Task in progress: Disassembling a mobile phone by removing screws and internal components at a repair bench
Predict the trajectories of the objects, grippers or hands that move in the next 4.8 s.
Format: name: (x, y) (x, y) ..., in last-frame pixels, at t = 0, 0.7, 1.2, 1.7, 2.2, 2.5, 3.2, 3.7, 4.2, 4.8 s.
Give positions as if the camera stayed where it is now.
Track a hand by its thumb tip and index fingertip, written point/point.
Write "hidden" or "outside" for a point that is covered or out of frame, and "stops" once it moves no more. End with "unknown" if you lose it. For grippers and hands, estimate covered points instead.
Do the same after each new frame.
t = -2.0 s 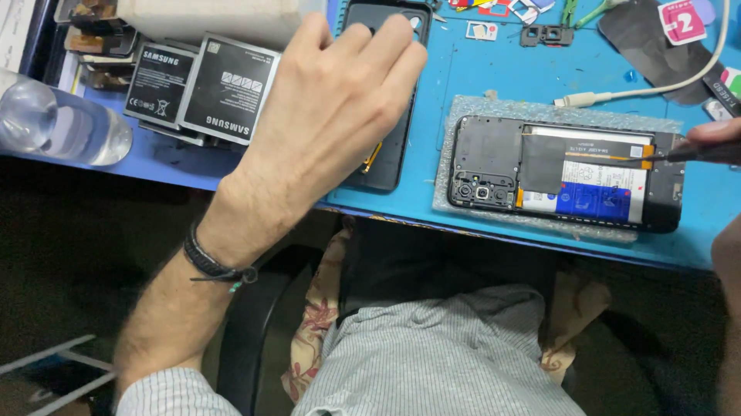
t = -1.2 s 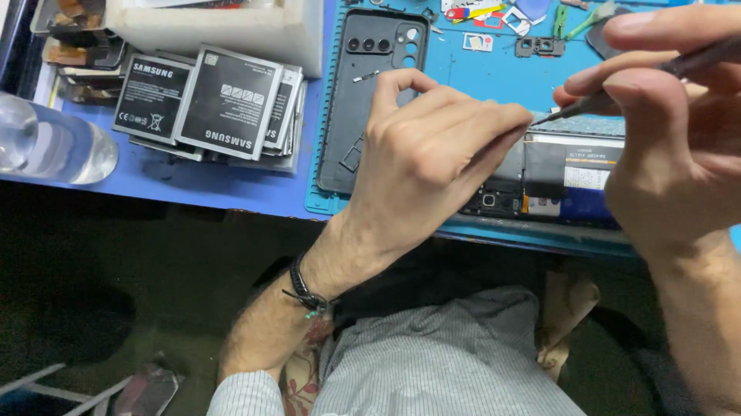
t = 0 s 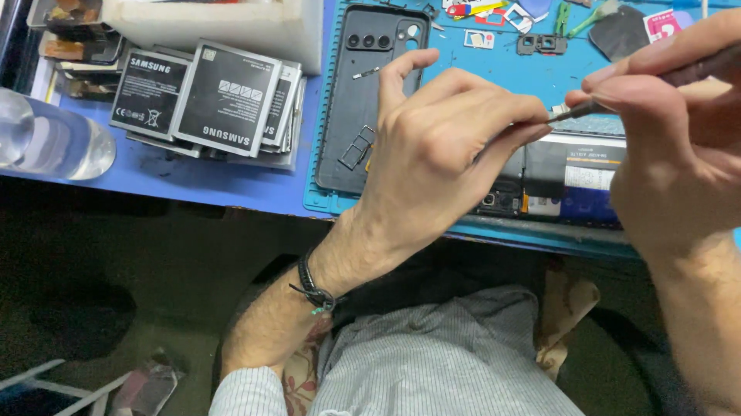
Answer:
dark precision screwdriver: (671, 79) (619, 78) (615, 80) (653, 85) (691, 80) (700, 79) (650, 80) (686, 100) (684, 122) (687, 109)
left hand: (543, 118)/(538, 123) (546, 173)/(531, 131) (543, 175)/(531, 129) (491, 120)/(502, 142) (526, 112)/(531, 148) (481, 101)/(533, 93) (491, 123)/(484, 125) (516, 101)/(498, 117) (523, 97)/(510, 114) (511, 99)/(487, 137)
right hand: (629, 61)/(597, 109) (564, 75)/(616, 74) (561, 80)/(635, 51) (697, 62)/(656, 60) outside/(711, 57) outside/(712, 58) (617, 57)/(611, 81) (737, 83)/(695, 66) (737, 97)/(680, 101) outside/(705, 60)

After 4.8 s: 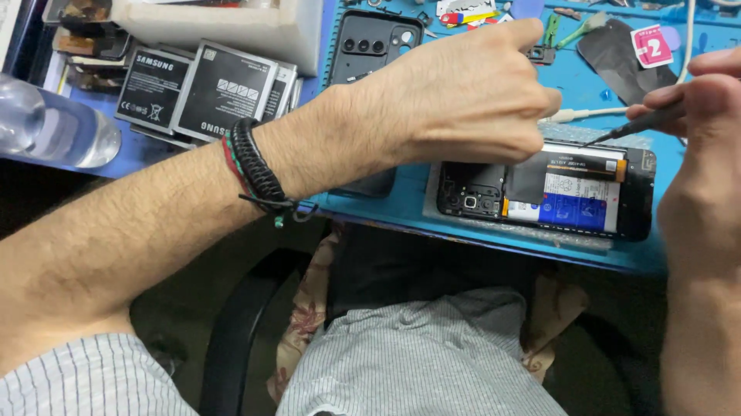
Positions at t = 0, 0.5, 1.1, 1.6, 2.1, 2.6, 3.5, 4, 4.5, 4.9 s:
dark precision screwdriver: (662, 118) (656, 100) (616, 80) (623, 86) (625, 93) (588, 91) (574, 86) (589, 95) (579, 89) (587, 93)
left hand: (496, 102)/(471, 138) (487, 122)/(483, 137) (508, 131)/(467, 78) (509, 132)/(463, 78) (509, 139)/(499, 84) (516, 177)/(512, 65) (499, 190)/(474, 123) (480, 185)/(490, 163) stops
right hand: (710, 89)/(682, 71) (718, 75)/(688, 40) (653, 50)/(650, 19) (622, 56)/(596, 101) (572, 74)/(586, 92) (544, 93)/(631, 41) (521, 106)/(626, 35) (534, 91)/(601, 46) (549, 78)/(529, 92) (532, 94)/(559, 83)

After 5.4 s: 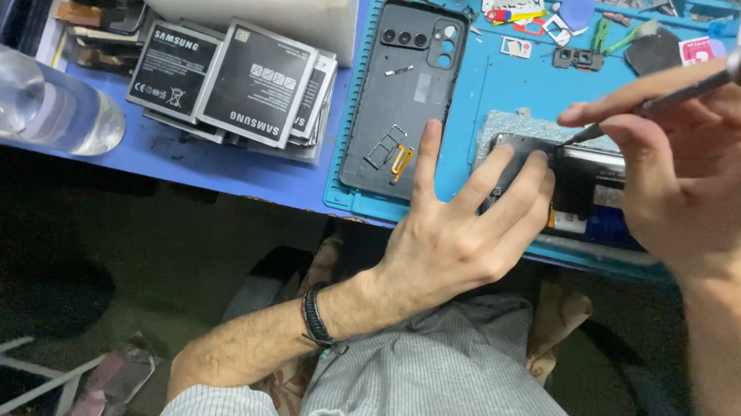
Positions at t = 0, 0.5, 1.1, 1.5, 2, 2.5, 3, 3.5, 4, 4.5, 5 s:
dark precision screwdriver: (654, 107) (647, 109) (644, 107) (630, 130) (668, 127) (661, 128) (616, 144) (630, 144) (641, 137) (649, 141) (624, 157)
left hand: (535, 201)/(543, 182) (533, 203)/(542, 183) (315, 112)/(352, 122) (339, 60)/(355, 100) (399, 37)/(398, 76) (384, 43)/(378, 84) (380, 144)/(354, 161) (413, 119)/(385, 156) (430, 115)/(417, 155) (463, 121)/(478, 166) (525, 184)/(507, 186)
right hand: (624, 94)/(584, 124) (587, 116)/(596, 122) (597, 106)/(604, 119) (646, 117)/(626, 108) (640, 106)/(620, 138) (635, 107)/(622, 129) (633, 131)/(609, 132) (633, 119)/(608, 140) (634, 109)/(623, 128) (700, 138)/(661, 131) (605, 150)/(591, 155)

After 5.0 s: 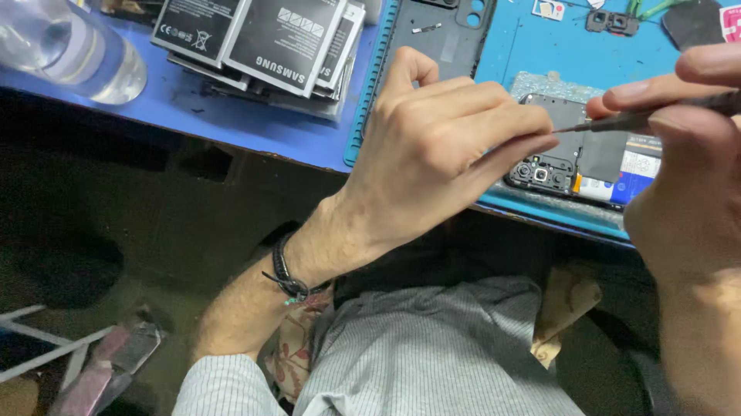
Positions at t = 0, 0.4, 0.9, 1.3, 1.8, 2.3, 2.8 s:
dark precision screwdriver: (660, 113) (652, 109) (629, 147) (616, 145) (597, 144) (610, 156) (604, 158)
left hand: (560, 128)/(540, 133) (553, 125)/(541, 127) (531, 168)/(514, 167) (519, 177)/(516, 166) (588, 275)/(625, 258) (622, 183)/(662, 151) (619, 174)/(635, 128)
right hand: (639, 107)/(624, 113) (672, 93)/(624, 122) (561, 134)/(566, 163) (549, 134)/(564, 157) (578, 137)/(584, 90) (541, 139)/(551, 160) (558, 156)/(536, 158)

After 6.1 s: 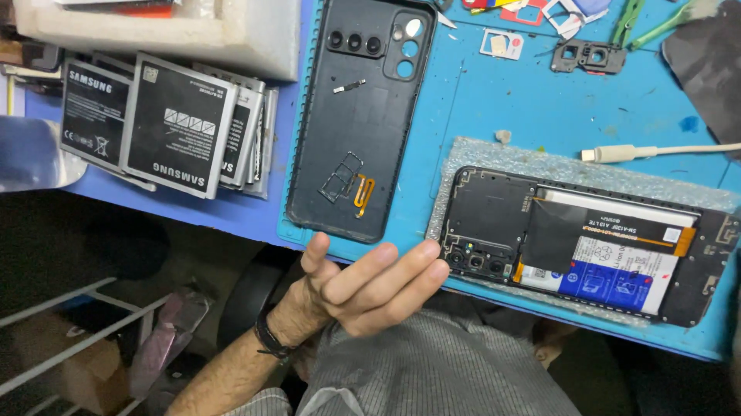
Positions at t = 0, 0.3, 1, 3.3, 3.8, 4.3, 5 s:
black triple camera lens cover: (354, 43) (354, 43) (354, 43) hidden (358, 54) (450, 135) (624, 288)
left hand: (436, 279)/(445, 269) (429, 284)/(442, 273) (420, 289)/(431, 270) (309, 50)/(327, 83) (308, 46)/(304, 74) (451, 198)/(455, 240) (624, 372)/(643, 313)

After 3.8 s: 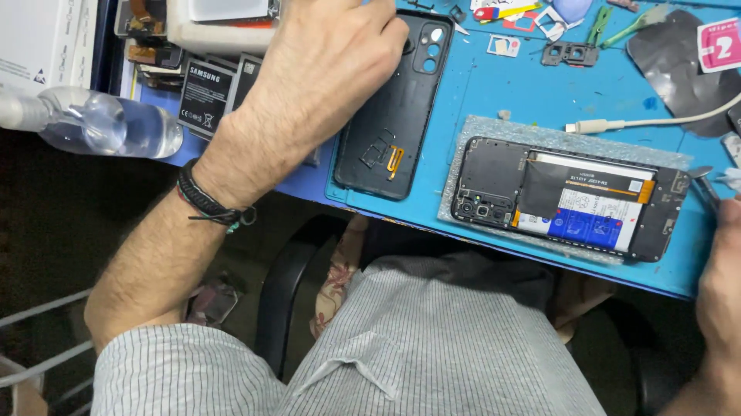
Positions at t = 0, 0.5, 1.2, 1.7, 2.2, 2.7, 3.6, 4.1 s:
black triple camera lens cover: (405, 45) (477, 102) (612, 210) (615, 226) (611, 221) (600, 224) (572, 227) (609, 239)
left hand: (373, 36)/(370, 56) (481, 120)/(484, 154) (594, 219)/(602, 174) (612, 225)/(620, 184) (605, 221)/(612, 183) (585, 237)/(600, 195) (514, 238)/(512, 182) (595, 242)/(591, 189)

